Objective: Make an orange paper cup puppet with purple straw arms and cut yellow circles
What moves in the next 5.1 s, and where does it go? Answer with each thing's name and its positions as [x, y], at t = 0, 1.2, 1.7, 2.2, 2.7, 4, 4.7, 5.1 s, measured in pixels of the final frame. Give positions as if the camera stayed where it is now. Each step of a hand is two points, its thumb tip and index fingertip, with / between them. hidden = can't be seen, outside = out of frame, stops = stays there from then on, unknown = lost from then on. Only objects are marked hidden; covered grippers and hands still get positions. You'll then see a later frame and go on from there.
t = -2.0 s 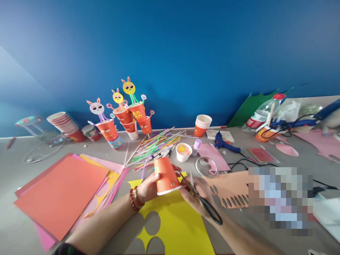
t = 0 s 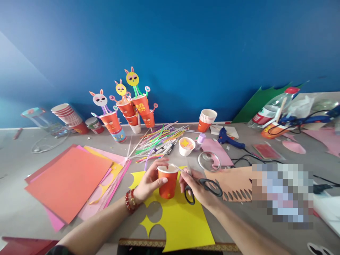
orange paper cup: [167, 181] [165, 174] [165, 174] [165, 173] [166, 174] [164, 173] [166, 175] [167, 175]
black-handled scissors: [195, 184] [194, 194] [194, 194] [193, 194] [193, 194] [193, 197] [193, 195] [194, 194]
left hand: [166, 179]/[167, 167] [163, 173]/[165, 175] [164, 174]/[165, 175] [164, 174]/[165, 174] [164, 174]/[165, 174] [164, 176]/[165, 177] [165, 175]/[167, 173] [165, 176]/[168, 173]
right hand: [181, 171]/[182, 184] [177, 183]/[182, 197] [177, 183]/[182, 197] [177, 183]/[182, 197] [178, 182]/[181, 198] [177, 184]/[180, 197] [177, 182]/[181, 195] [178, 181]/[180, 196]

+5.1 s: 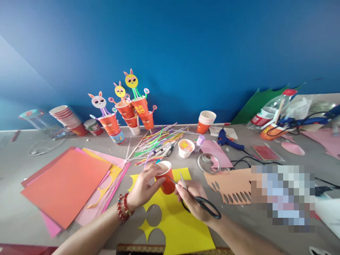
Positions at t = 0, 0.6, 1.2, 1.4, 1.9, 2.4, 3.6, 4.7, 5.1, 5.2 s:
orange paper cup: [166, 178] [163, 173] [162, 178] [162, 176] [161, 173] [160, 170] [162, 180] [162, 170] stops
black-handled scissors: [193, 198] [193, 197] [194, 203] [194, 200] [192, 196] [190, 193] [193, 201] [192, 195] [191, 192] [190, 192]
right hand: [177, 184]/[180, 199] [177, 184]/[178, 200] [176, 189]/[179, 199] [177, 188]/[179, 201] [176, 185]/[178, 199] [176, 181]/[177, 198] [175, 187]/[179, 200] [177, 182]/[177, 197] [178, 178]/[176, 194] [178, 177]/[175, 193]

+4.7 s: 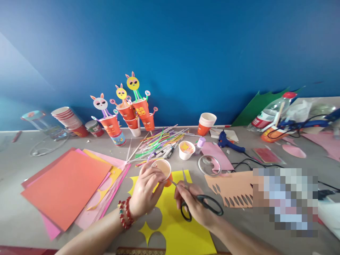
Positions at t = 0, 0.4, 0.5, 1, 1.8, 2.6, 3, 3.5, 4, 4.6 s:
orange paper cup: [163, 172] [162, 170] [162, 170] [167, 171] [169, 166] [171, 167] [171, 169] [165, 174] [161, 175] [161, 177]
black-handled scissors: [193, 198] [191, 195] [191, 194] [192, 198] [190, 197] [193, 200] [196, 204] [195, 206] [192, 197] [194, 198]
left hand: [163, 180]/[167, 181] [164, 181]/[169, 182] [164, 181]/[170, 181] [167, 183]/[170, 183] [167, 183]/[170, 188] [170, 183]/[170, 182] [162, 177]/[164, 162] [166, 191]/[162, 160] [168, 187]/[155, 164] [164, 190]/[158, 167]
right hand: [177, 184]/[177, 200] [178, 180]/[176, 196] [178, 179]/[176, 196] [177, 184]/[179, 201] [177, 183]/[176, 199] [177, 184]/[178, 199] [178, 190]/[182, 203] [176, 192]/[179, 207] [177, 183]/[176, 199] [178, 184]/[180, 199]

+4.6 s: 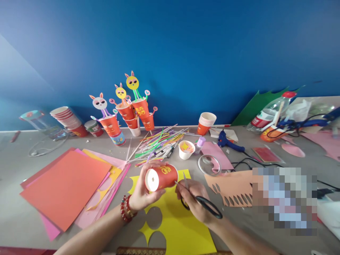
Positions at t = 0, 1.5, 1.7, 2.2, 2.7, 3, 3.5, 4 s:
orange paper cup: [161, 177] [164, 182] [163, 185] [162, 179] [161, 179] [161, 180] [159, 179] [160, 185]
black-handled scissors: [194, 198] [195, 192] [193, 192] [194, 195] [194, 202] [194, 197] [192, 197] [191, 208]
left hand: [165, 190]/[159, 167] [170, 200]/[165, 174] [169, 205]/[165, 174] [167, 192]/[165, 170] [164, 188]/[163, 168] [166, 195]/[164, 169] [165, 186]/[165, 172] [165, 180]/[168, 180]
right hand: [179, 184]/[180, 199] [182, 174]/[180, 192] [180, 177]/[179, 194] [180, 181]/[179, 195] [177, 186]/[179, 196] [178, 184]/[180, 200] [175, 187]/[180, 203] [173, 195]/[181, 208]

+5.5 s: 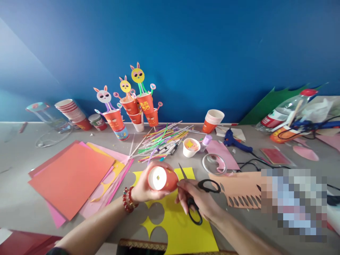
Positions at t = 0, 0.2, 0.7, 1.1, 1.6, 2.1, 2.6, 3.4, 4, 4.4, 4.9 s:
orange paper cup: [162, 178] [166, 182] [170, 179] [173, 181] [169, 177] [168, 174] [165, 169] [167, 177] stops
black-handled scissors: [193, 190] [196, 187] [202, 200] [201, 198] [205, 199] [202, 197] [197, 189] [199, 193] [203, 195] [203, 197] [199, 195]
left hand: [171, 195]/[168, 169] [173, 201]/[171, 172] [166, 190]/[170, 159] [177, 196]/[172, 165] [172, 184]/[166, 159] [172, 184]/[164, 156] [172, 179]/[158, 157] [171, 187]/[160, 163] [173, 187]/[161, 158] [171, 181]/[167, 161] [171, 179]/[167, 160]
right hand: [178, 179]/[180, 198] [182, 175]/[185, 193] [186, 182]/[188, 194] [183, 182]/[183, 196] [188, 183]/[189, 202] [185, 183]/[185, 200] [186, 174]/[188, 190] [188, 177]/[183, 199] [187, 181]/[183, 196] [183, 180]/[182, 183] [183, 181]/[180, 183]

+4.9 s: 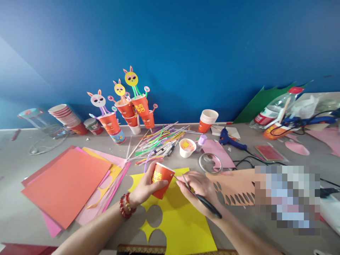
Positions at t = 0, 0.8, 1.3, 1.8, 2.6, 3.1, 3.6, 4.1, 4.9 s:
orange paper cup: [161, 180] [162, 180] [162, 180] [163, 181] [162, 178] [163, 176] [162, 176] [161, 175] [162, 169]
black-handled scissors: [195, 195] [193, 190] [196, 190] [194, 193] [194, 191] [198, 191] [194, 192] [200, 188] [195, 187]
left hand: [167, 181]/[164, 162] [168, 181]/[163, 160] [168, 182]/[163, 160] [168, 182]/[161, 159] [168, 182]/[160, 157] [169, 181]/[160, 158] [168, 182]/[159, 158] [167, 182]/[156, 155] [164, 179]/[159, 156]
right hand: [179, 182]/[176, 184] [181, 178]/[181, 186] [181, 180]/[178, 182] [183, 179]/[182, 189] [181, 178]/[183, 190] [182, 178]/[180, 185] [181, 178]/[182, 189] [187, 172]/[188, 182] [184, 176]/[180, 175]

